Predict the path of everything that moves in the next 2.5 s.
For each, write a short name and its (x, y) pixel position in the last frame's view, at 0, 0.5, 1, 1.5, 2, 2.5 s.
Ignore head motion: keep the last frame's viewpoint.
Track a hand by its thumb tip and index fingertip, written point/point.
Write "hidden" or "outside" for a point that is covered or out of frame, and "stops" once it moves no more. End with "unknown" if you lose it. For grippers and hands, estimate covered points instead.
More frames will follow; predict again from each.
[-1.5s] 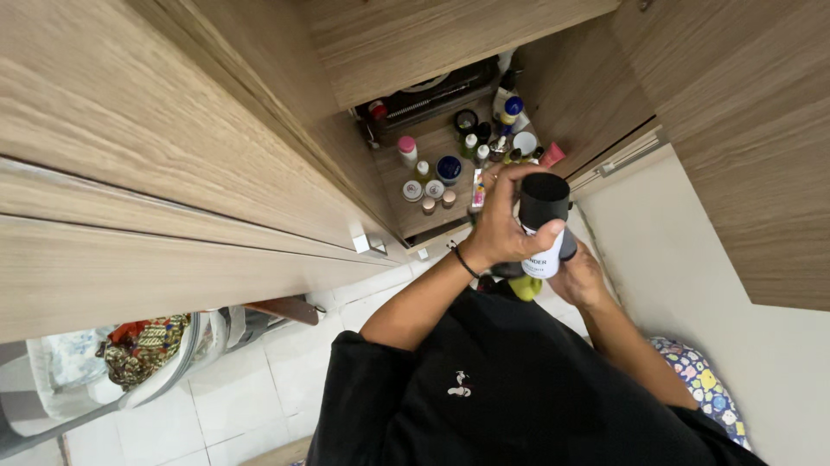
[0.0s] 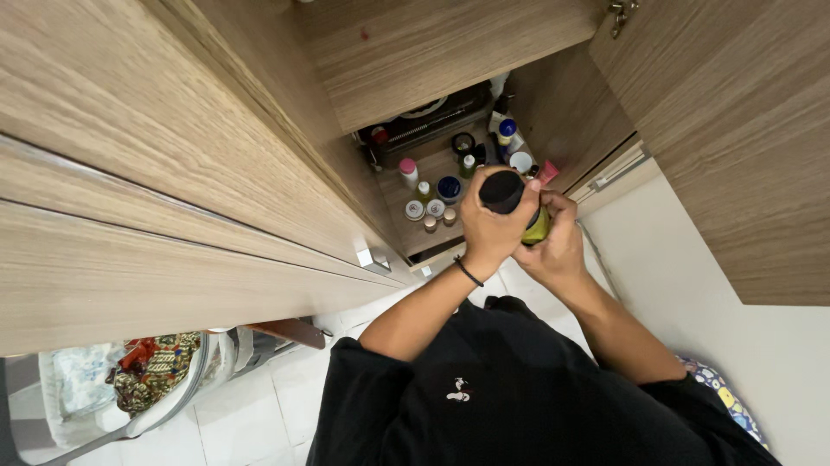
white spray can with black cap: (503, 201) (518, 222) (493, 202) (522, 226) (589, 192) (616, 208)
grey and yellow-green cloth: (534, 225) (511, 284) (530, 218) (508, 285) (548, 262) (541, 196)
left hand: (538, 184)/(517, 177) (521, 181)/(516, 177) (520, 185)/(504, 182) (543, 216)/(537, 201) (615, 227)/(587, 172) (609, 226)/(630, 172)
right hand: (502, 232)/(547, 199) (557, 234)/(519, 213) (508, 237)/(541, 211) (531, 263)/(524, 213) (618, 199)/(590, 176) (612, 203)/(592, 186)

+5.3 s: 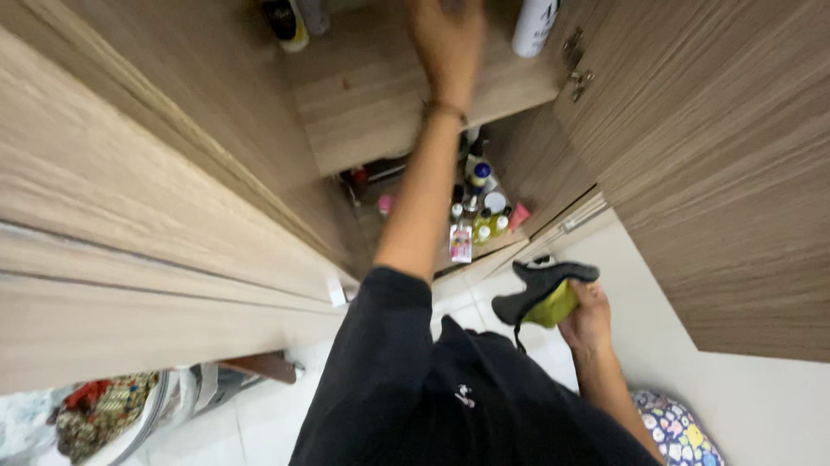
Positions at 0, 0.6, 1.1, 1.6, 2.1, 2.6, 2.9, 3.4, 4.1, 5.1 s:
grey and yellow-green cloth: (545, 294) (541, 260) (513, 312) (564, 312) (555, 298) (562, 323) (575, 306) (548, 271) (510, 315) (548, 292)
blue and yellow bottle with round blue cap: (479, 179) (479, 179) (479, 179) (479, 179) (479, 179) (479, 179) (477, 171) (497, 251) (494, 279) (460, 224)
left hand: (480, 18)/(460, 7) (529, 286)/(529, 272) (497, 318)/(502, 307) (421, 249)/(414, 220) (452, 222)/(445, 192) (485, 175)/(489, 157) (481, 172)/(478, 154) (486, 242)/(484, 207) (503, 271)/(506, 231) (444, 224)/(430, 205)
right hand: (571, 280)/(570, 267) (554, 283)/(554, 260) (549, 305)/(537, 289) (583, 283)/(573, 290) (581, 275)/(570, 281) (596, 301)/(584, 304) (612, 298)/(594, 295) (543, 295)/(547, 271) (529, 279)/(506, 273) (573, 265)/(560, 252)

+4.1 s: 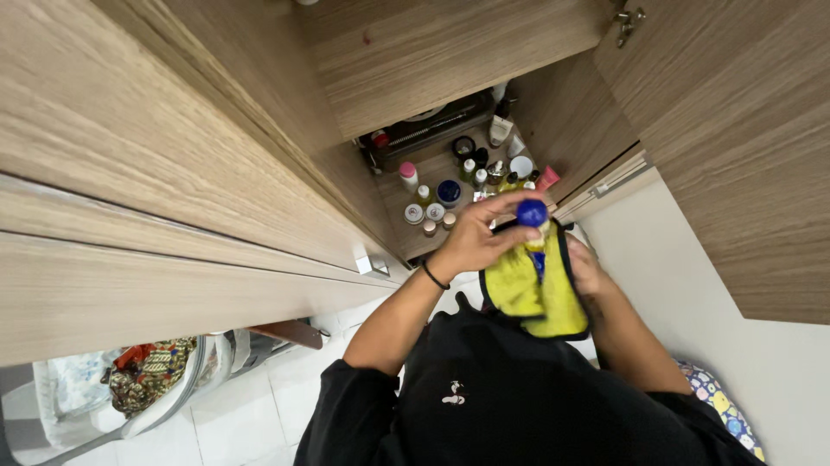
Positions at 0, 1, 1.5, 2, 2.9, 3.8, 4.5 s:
grey and yellow-green cloth: (538, 285) (575, 263) (571, 257) (534, 216) (522, 247) (538, 280) (566, 246)
blue and yellow bottle with round blue cap: (534, 237) (498, 185) (476, 165) (551, 236) (520, 212) (521, 212) (530, 202)
left hand: (537, 235)/(540, 194) (475, 190)/(459, 172) (462, 181)/(475, 179) (553, 250)/(556, 212) (533, 220)/(519, 184) (507, 199)/(508, 163) (529, 213)/(501, 152)
right hand: (558, 247)/(533, 243) (601, 235)/(587, 222) (606, 233)/(588, 217) (543, 263)/(548, 223) (515, 247)/(528, 224) (563, 237)/(525, 230) (581, 244)/(587, 210)

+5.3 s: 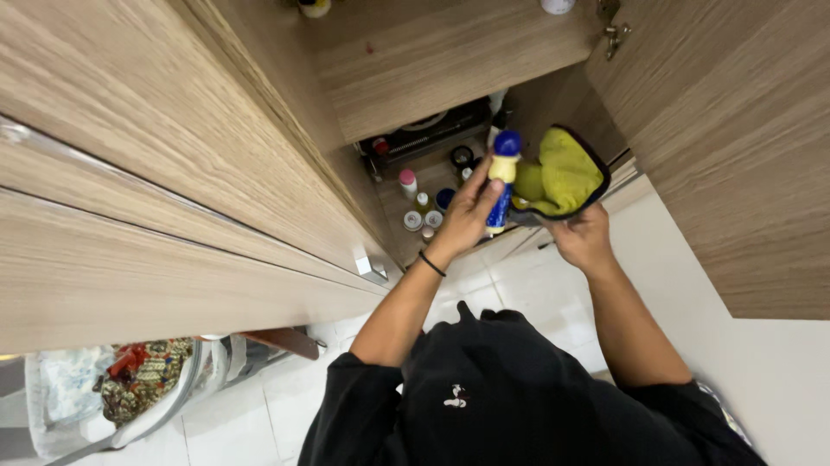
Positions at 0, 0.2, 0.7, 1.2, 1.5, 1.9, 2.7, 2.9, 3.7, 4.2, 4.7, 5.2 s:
grey and yellow-green cloth: (560, 179) (547, 176) (530, 189) (537, 211) (566, 192) (566, 169) (560, 241) (566, 250) (584, 272) (584, 265) (578, 262) (585, 252)
blue and yellow bottle with round blue cap: (502, 179) (526, 179) (542, 173) (518, 177) (502, 179) (516, 197) (528, 199) (502, 98) outside outside outside hidden
left hand: (501, 186)/(494, 154) (516, 206)/(515, 148) (511, 217)/(509, 145) (489, 210)/(518, 167) (512, 208)/(499, 150) (512, 225)/(522, 194) (523, 219)/(521, 172) (507, 118)/(488, 77) outside outside outside (560, 145)/(562, 135)
right hand: (539, 214)/(548, 190) (527, 200)/(542, 159) (536, 154)/(533, 150) (563, 142)/(555, 150) (608, 169)/(591, 138) (587, 168)/(575, 140) (592, 166)/(560, 166) (609, 191)/(574, 191) (587, 241)/(607, 222) (595, 242)/(605, 228) (594, 246)/(605, 233) (610, 248)/(623, 245)

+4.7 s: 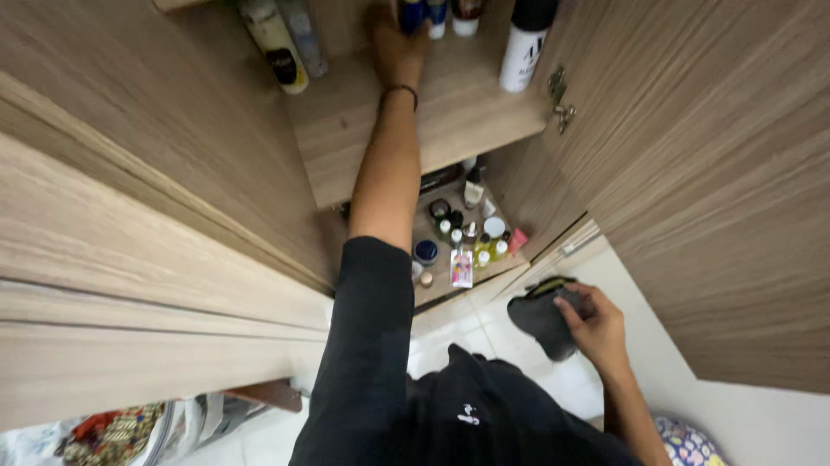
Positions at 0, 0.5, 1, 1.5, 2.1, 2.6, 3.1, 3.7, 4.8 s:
grey and yellow-green cloth: (545, 317) (551, 308) (550, 324) (570, 344) (485, 328) (463, 339) (497, 305) (500, 308) (531, 275)
pink tube with yellow cap: (516, 241) (516, 241) (524, 234) (505, 266) (486, 281) (479, 277) (481, 282) (453, 274) (486, 268)
left hand: (426, 16)/(395, 1) (518, 207)/(519, 197) (521, 233)/(529, 223) (503, 245)/(503, 236) (490, 277)/(489, 269) (488, 283)/(484, 266) (490, 297)/(485, 276) (470, 289)/(460, 274) (483, 294)/(481, 265)
right hand: (559, 301)/(569, 288) (574, 304)/(587, 302) (573, 316)/(581, 314) (607, 328)/(605, 326) (502, 314)/(508, 278) (483, 313)/(484, 288) (502, 291)/(524, 268) (543, 312)/(530, 303) (558, 267)/(539, 249)

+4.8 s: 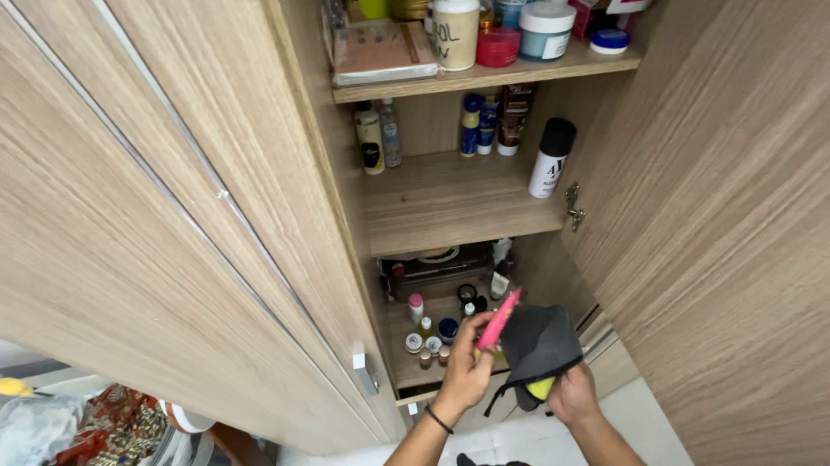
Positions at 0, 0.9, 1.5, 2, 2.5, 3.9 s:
grey and yellow-green cloth: (538, 349) (479, 367) (474, 341) (478, 362) (472, 379) (493, 349)
pink tube with yellow cap: (498, 321) (481, 327) (459, 322) (473, 326) (486, 343) (474, 340)
left hand: (494, 345)/(494, 318) (460, 365)/(453, 360) (449, 357)/(432, 349) (445, 363)/(432, 353) (442, 364)/(452, 363) (458, 363)/(447, 362)
right hand: (563, 343)/(546, 327) (478, 347)/(477, 339) (468, 348)/(475, 323) (479, 361)/(480, 336) (477, 374)/(471, 355) (511, 329)/(500, 323)

